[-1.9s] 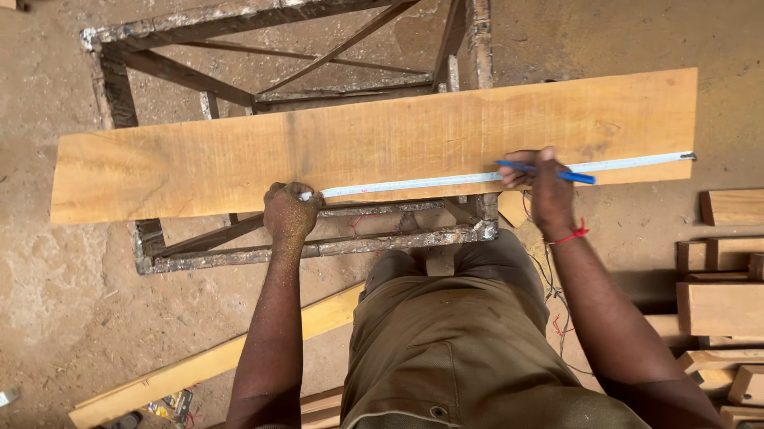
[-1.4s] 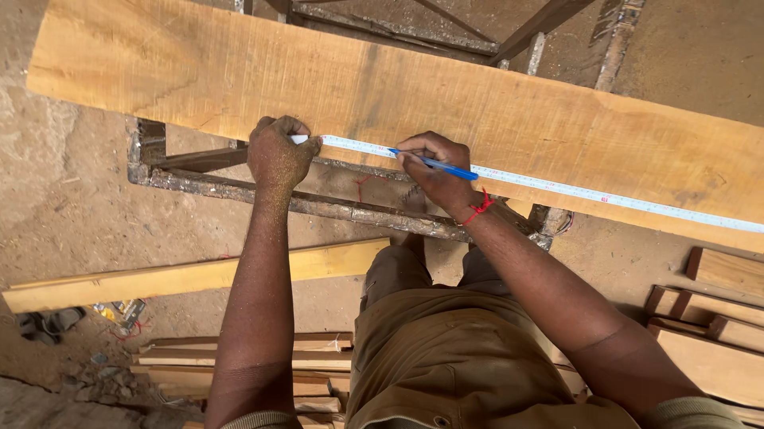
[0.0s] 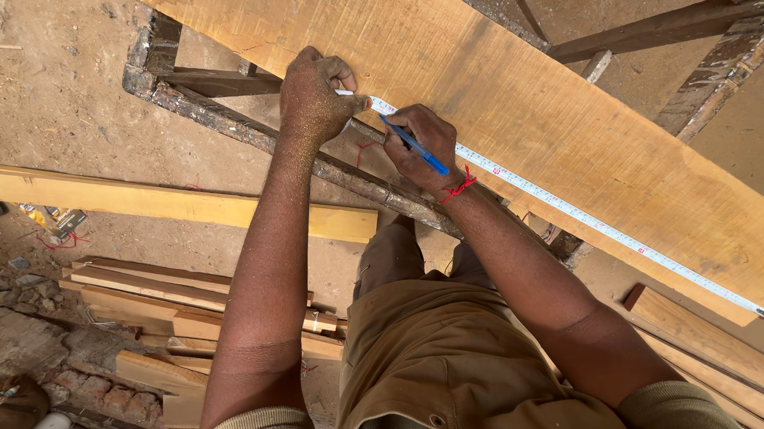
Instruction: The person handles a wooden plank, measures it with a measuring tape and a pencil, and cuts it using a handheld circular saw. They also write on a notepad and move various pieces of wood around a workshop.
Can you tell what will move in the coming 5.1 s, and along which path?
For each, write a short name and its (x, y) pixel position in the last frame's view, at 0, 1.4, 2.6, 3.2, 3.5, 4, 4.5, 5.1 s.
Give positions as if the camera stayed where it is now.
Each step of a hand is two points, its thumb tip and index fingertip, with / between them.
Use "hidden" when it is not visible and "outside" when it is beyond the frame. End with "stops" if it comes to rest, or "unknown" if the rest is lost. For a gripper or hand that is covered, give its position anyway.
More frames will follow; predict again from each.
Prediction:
white measuring tape: (537, 192) (535, 192) (574, 212) (614, 232) (641, 256) (663, 273) (678, 280) (668, 278)
blue pen: (414, 144) (409, 142) (536, 190) (693, 373) (753, 349) (757, 335) (758, 338) (753, 341)
left hand: (369, 106)/(349, 93) (372, 105)/(349, 91) (365, 107)/(346, 90) (484, 179)/(483, 165) (544, 215)/(543, 205) (577, 244)/(582, 232) (600, 244)/(598, 234) (587, 240)/(589, 234)
right hand: (391, 130)/(392, 121) (386, 128)/(388, 117) (504, 174)/(506, 168) (693, 352)/(693, 343) (750, 332)/(758, 329) (746, 314)/(744, 316) (746, 319)/(745, 318) (744, 320)/(746, 316)

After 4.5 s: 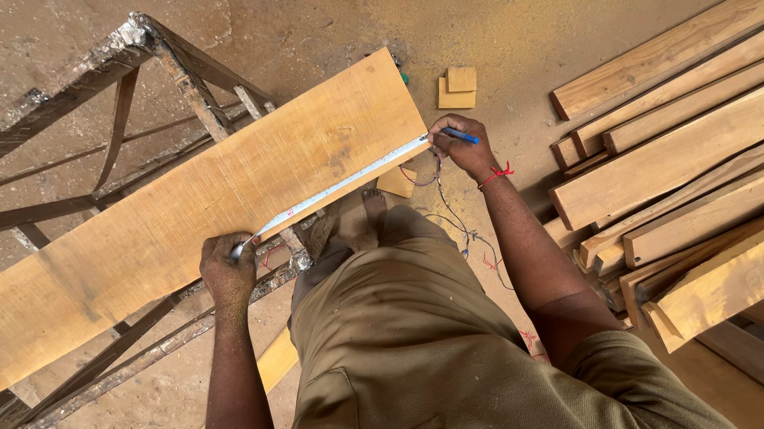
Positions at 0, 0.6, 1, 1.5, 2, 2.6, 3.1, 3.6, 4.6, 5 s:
blue pen: (457, 135) (458, 140) (430, 154) (413, 163) (413, 166) (430, 158) (421, 162) (420, 163) (419, 164) (458, 154)
right hand: (431, 137)/(431, 136) (431, 139)/(433, 133) (402, 154)/(397, 152) (389, 171)/(386, 165) (387, 172)/(386, 166) (403, 165)/(397, 159) (399, 167)/(395, 163) (396, 169)/(393, 163) (397, 169)/(393, 165) (430, 157)/(428, 155)

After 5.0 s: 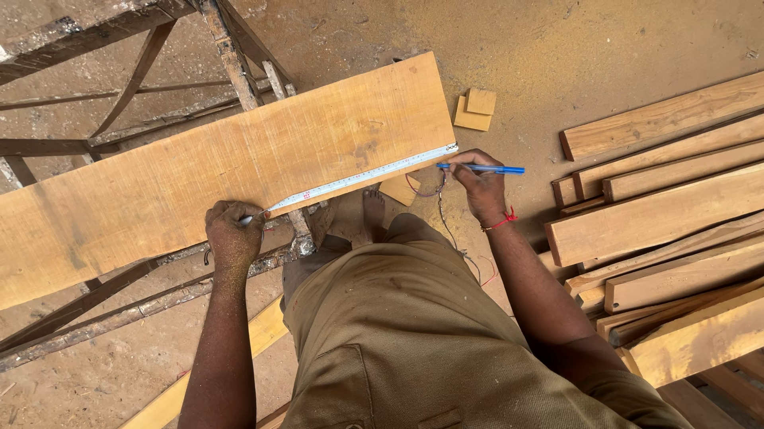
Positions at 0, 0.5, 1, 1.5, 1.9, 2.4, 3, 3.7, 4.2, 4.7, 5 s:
white measuring tape: (352, 180) (354, 180) (353, 180) (354, 180) (354, 181) (355, 180) (328, 191) (277, 203) (249, 211) (229, 219) (218, 224)
blue pen: (481, 168) (500, 165) (478, 157) (480, 159) (481, 162) (483, 162) (477, 160) (480, 151) (439, 184) (362, 206) (329, 223)
left hand: (266, 215)/(260, 215) (266, 215)/(260, 214) (266, 216)/(261, 216) (266, 215)/(260, 216) (266, 215)/(260, 216) (260, 213)/(253, 214) (206, 236)/(206, 235) (76, 274)/(68, 278) (24, 286)/(16, 291) (28, 286)/(20, 292) (33, 284)/(22, 289)
right hand: (454, 166)/(451, 164) (475, 150)/(476, 141) (456, 146)/(456, 142) (455, 146)/(457, 144) (455, 148)/(456, 145) (456, 147)/(458, 144) (457, 146)/(456, 145) (468, 144)/(468, 137) (426, 177)/(433, 163) (345, 192)/(346, 179) (305, 203)/(314, 187)

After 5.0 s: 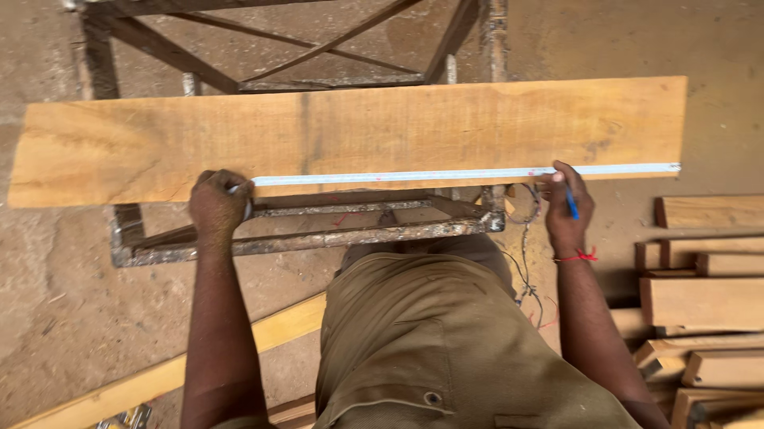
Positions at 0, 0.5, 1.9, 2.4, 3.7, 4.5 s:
white measuring tape: (460, 174) (446, 176) stops
blue pen: (571, 200) (539, 188) (524, 187) (521, 184) (516, 189) (516, 189)
right hand: (559, 175)/(556, 164) (506, 178)/(506, 174) (492, 182)/(494, 178) (490, 179)/(491, 174) stops

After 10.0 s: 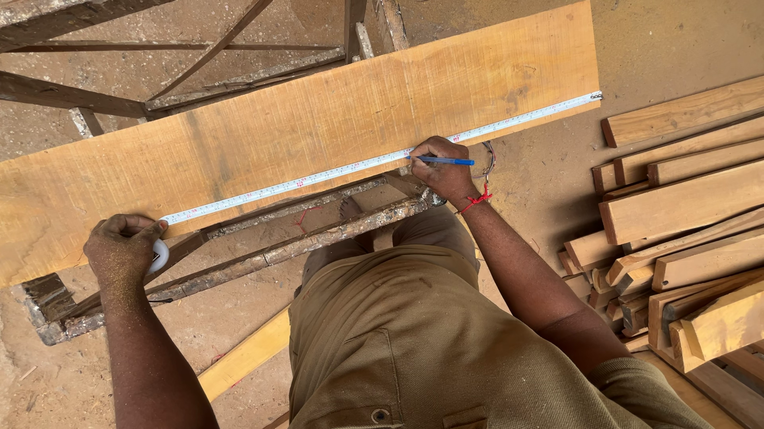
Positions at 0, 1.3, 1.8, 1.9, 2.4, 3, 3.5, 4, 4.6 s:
white measuring tape: (377, 161) (377, 159) (399, 152) (408, 152) (476, 136) (484, 129) (501, 126) (505, 121) (508, 118)
blue pen: (443, 160) (453, 153) (453, 148) (453, 150) (453, 147) (523, 137) (539, 125) stops
left hand: (165, 225)/(150, 228) (162, 225)/(150, 228) (213, 212)/(200, 213) (241, 209)/(231, 209) (351, 181)/(342, 175) (356, 173)/(354, 164) (381, 168)/(379, 163) (383, 162)/(382, 166) (389, 158)/(385, 163)
right hand: (415, 160)/(415, 156) (420, 158)/(420, 154) (422, 157)/(422, 155) (422, 159)/(421, 156) (430, 159)/(429, 158) (514, 125)/(509, 114) (529, 118)/(522, 111) (530, 122)/(525, 105) (540, 107)/(530, 101)

